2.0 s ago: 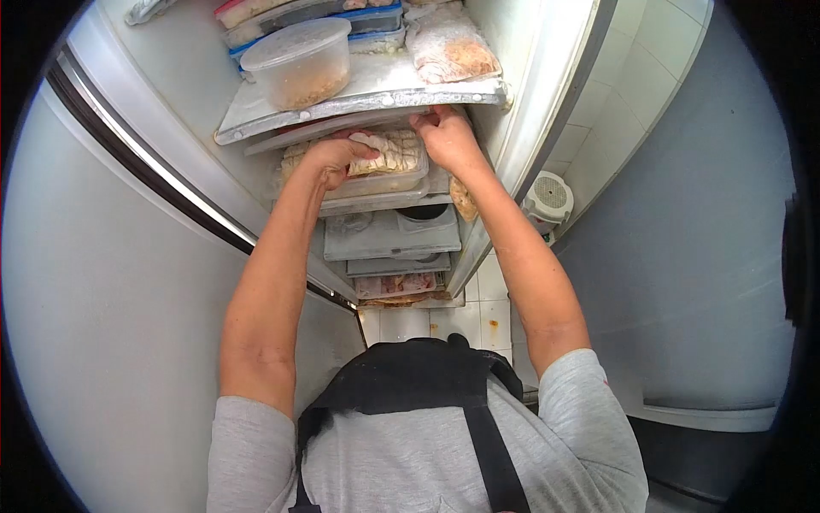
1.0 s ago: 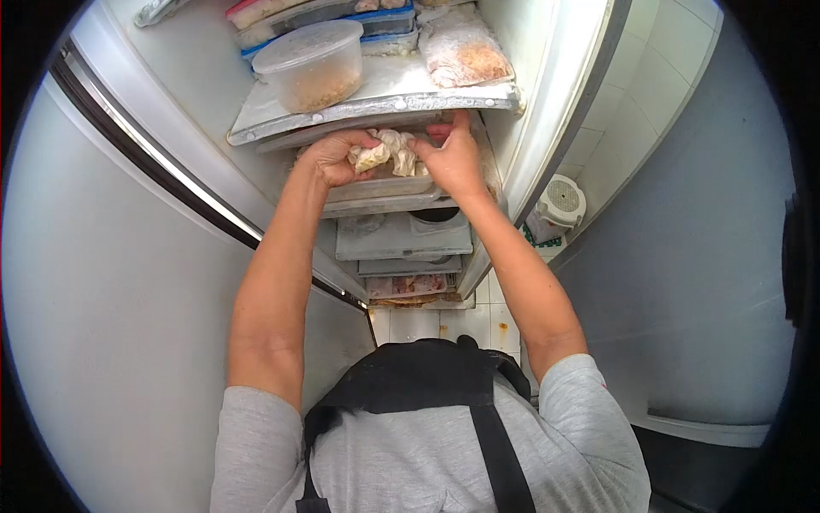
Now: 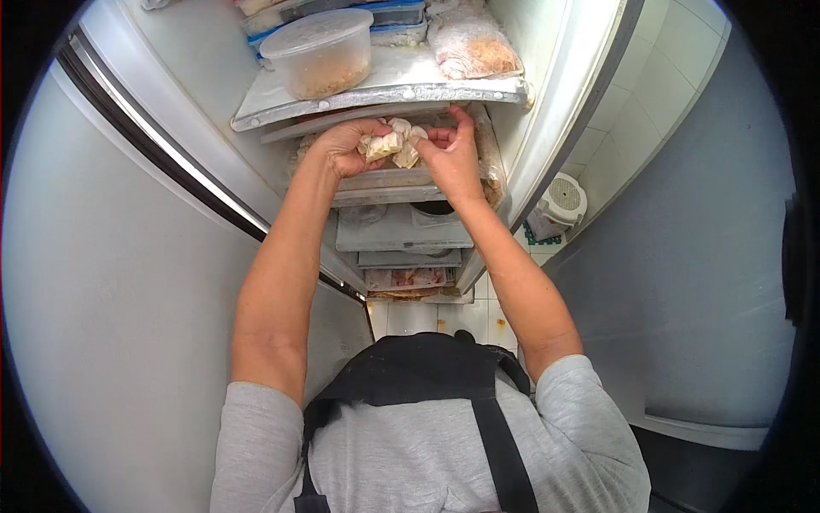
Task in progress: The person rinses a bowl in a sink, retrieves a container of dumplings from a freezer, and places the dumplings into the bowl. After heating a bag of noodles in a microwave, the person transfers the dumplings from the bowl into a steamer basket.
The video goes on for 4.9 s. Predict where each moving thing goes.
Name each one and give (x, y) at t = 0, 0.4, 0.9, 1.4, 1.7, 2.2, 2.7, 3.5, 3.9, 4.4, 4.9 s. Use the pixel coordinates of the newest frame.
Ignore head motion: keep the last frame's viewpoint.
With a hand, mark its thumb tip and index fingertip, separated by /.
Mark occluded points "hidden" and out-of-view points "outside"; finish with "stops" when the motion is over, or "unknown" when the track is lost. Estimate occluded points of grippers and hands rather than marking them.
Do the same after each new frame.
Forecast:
clear plastic container lid: (359, 114) (357, 115) (358, 123) (361, 154) (355, 147) stops
first bunch of frozen dumplings: (392, 144) (394, 145) (367, 172) (415, 235) hidden hidden hidden hidden hidden hidden hidden
clear tray of dumplings: (263, 4) (263, 4) (263, 4) (263, 4) (263, 4) (263, 4) (263, 4) outside outside outside outside
left hand: (390, 125)/(395, 122) (395, 122)/(399, 124) (378, 166)/(382, 154) (412, 215)/(422, 218) (408, 198)/(410, 199) (430, 229)/(450, 225) (196, 62)/(215, 49) outside outside outside (259, 34)/(202, 24)
right hand: (415, 140)/(451, 109) (411, 145)/(451, 107) (424, 138)/(448, 101) (413, 168)/(428, 141) (434, 188)/(443, 156) outside outside outside outside outside outside

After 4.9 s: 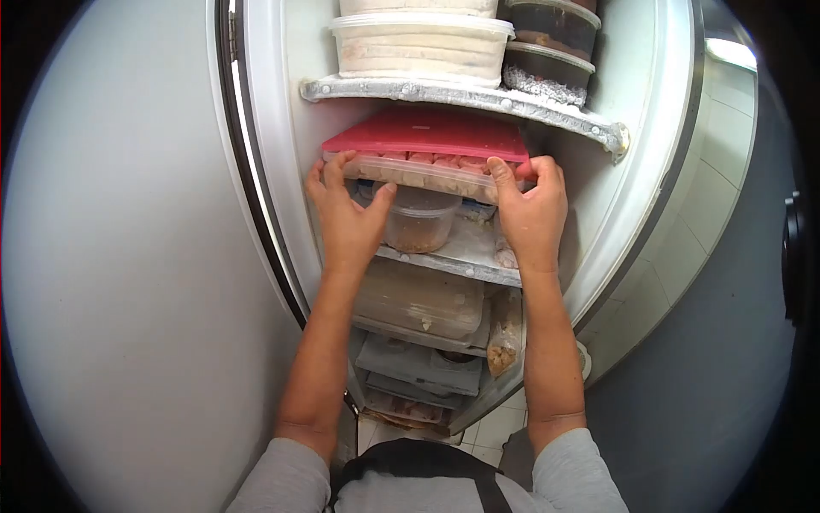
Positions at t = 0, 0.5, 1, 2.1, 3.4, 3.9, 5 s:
red container lid: (427, 133) (420, 138) (410, 129) (427, 134) (430, 125) (426, 105) (431, 113)
clear tray of dumplings: (423, 171) (407, 171) (405, 171) (418, 184) (403, 176) (401, 167) (407, 168)
left hand: (385, 187)/(348, 154) (474, 215)/(455, 160) (461, 215)/(434, 182) (454, 231)/(428, 204) stops
right hand: (494, 162)/(521, 174) (493, 160)/(510, 147) (484, 131)/(507, 124) (493, 171)/(487, 146) (504, 157)/(500, 149) (469, 129)/(475, 129) (494, 185)/(478, 158)

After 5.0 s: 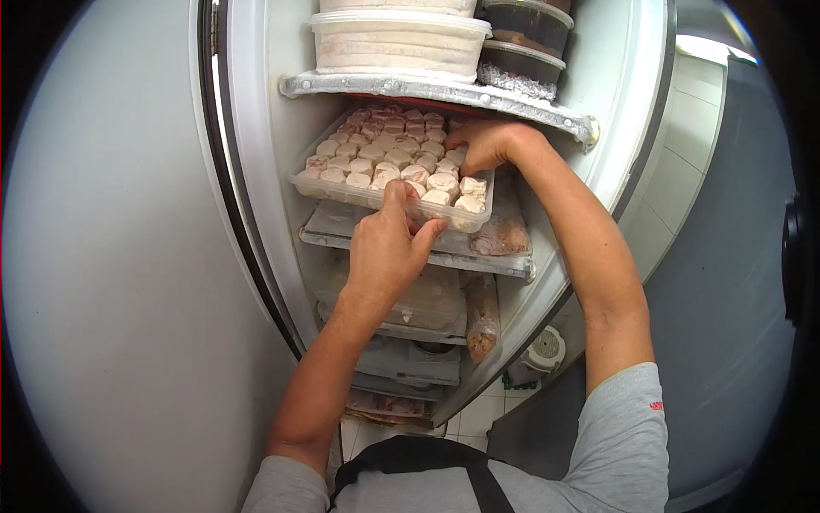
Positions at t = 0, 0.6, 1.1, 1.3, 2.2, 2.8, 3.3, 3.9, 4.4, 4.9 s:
clear tray of dumplings: (395, 162) (394, 163) (403, 172) (408, 191) (420, 186) (402, 168) (392, 166) (411, 146) (417, 146) hidden
second bunch of frozen dumplings: (455, 154) (456, 157) (511, 157) (506, 306) hidden hidden hidden hidden hidden hidden
single frozen dumpling: hidden hidden (462, 145) hidden hidden (455, 129) (484, 155) (561, 237) (499, 339) (445, 384)
left hand: (440, 223)/(410, 199) (441, 223)/(411, 201) (442, 224)/(411, 200) (446, 227)/(414, 202) (447, 225)/(417, 203) (442, 225)/(416, 202) (440, 226)/(415, 204) (446, 175)/(422, 151) (438, 165)/(410, 148) (419, 162)/(397, 140)
right hand: (470, 176)/(452, 151) (466, 176)/(460, 154) (501, 183)/(510, 144) (507, 326)/(509, 283) (420, 381)/(421, 364) (455, 139)/(455, 126) (455, 130)/(456, 113) (552, 253)/(587, 239) (498, 354)/(509, 321) (443, 379)/(444, 376)

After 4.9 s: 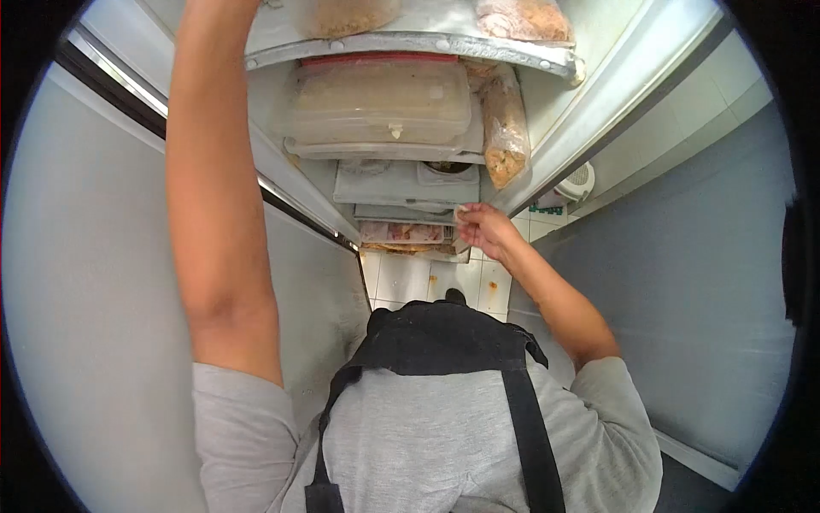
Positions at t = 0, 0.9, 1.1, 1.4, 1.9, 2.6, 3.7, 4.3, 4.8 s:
steel bowl: (446, 168) (435, 166) (407, 214) (365, 368) (348, 508) outside outside outside outside
freezer door: (115, 269) (186, 351) (185, 380) (171, 387) (214, 331) (260, 381) hidden hidden hidden
left hand: outside (351, 383)/(354, 372) (360, 388)/(352, 370) (347, 398)/(349, 381) (343, 488)/(352, 475) outside/(352, 511) outside outside outside
right hand: (458, 209)/(459, 204) (450, 173)/(448, 176) (438, 214)/(437, 209) (395, 323)/(395, 318) (347, 460)/(347, 448) (359, 421)/(356, 391) (310, 433)/(302, 419) (287, 474)/(287, 462) outside

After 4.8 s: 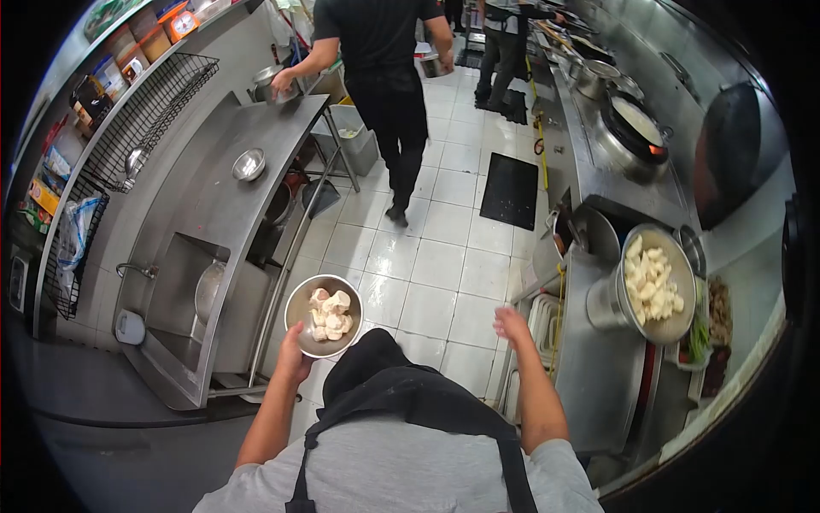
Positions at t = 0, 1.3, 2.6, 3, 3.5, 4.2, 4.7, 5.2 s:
steel bowl: (324, 317) (402, 71) (382, 24) (367, 21) (354, 11) (319, 10) (312, 8) (303, 7)
left hand: (300, 322)/(315, 318) (395, 66)/(396, 74) (378, 20)/(378, 26) (363, 18)/(363, 24) (350, 10)/(352, 14) (317, 9)/(318, 12) (307, 10)/(310, 13) (284, 7)/(284, 11)
right hand: (497, 313)/(496, 315) (495, 114)/(497, 118) (435, 38)/(436, 41) (419, 31)/(421, 33) (423, 30)/(426, 32) (335, 4)/(335, 7) (316, 2)/(317, 6) (306, 4)/(307, 6)

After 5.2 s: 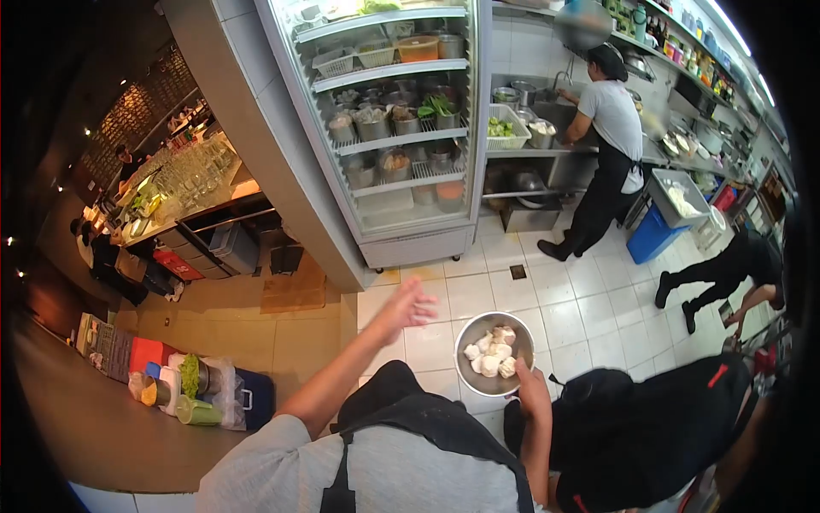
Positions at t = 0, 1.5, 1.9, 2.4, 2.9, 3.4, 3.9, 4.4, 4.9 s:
steel bowl: (495, 354) (476, 254) (467, 238) (477, 207) (558, 226) (596, 252) (592, 259) (593, 272) (556, 243)
glass refrigerator door: (391, 105) (401, 87) (384, 85) (550, 69) (586, 164) stops
left hand: (416, 283)/(420, 281) (286, 96)/(297, 104) (300, 128)/(292, 131) (326, 119)/(325, 116) (363, 43)/(354, 39) (372, 21)/(366, 17) (369, 17)/(364, 15) (360, 26)/(358, 25) (358, 45)/(359, 41)
right hand: (520, 360)/(507, 369) (483, 260)/(477, 269) (471, 252)/(462, 258) (479, 233)/(472, 231) (560, 239)/(554, 245) (577, 259)/(570, 267) (573, 264)/(567, 271) (586, 288)/(578, 291) (553, 258)/(549, 264)

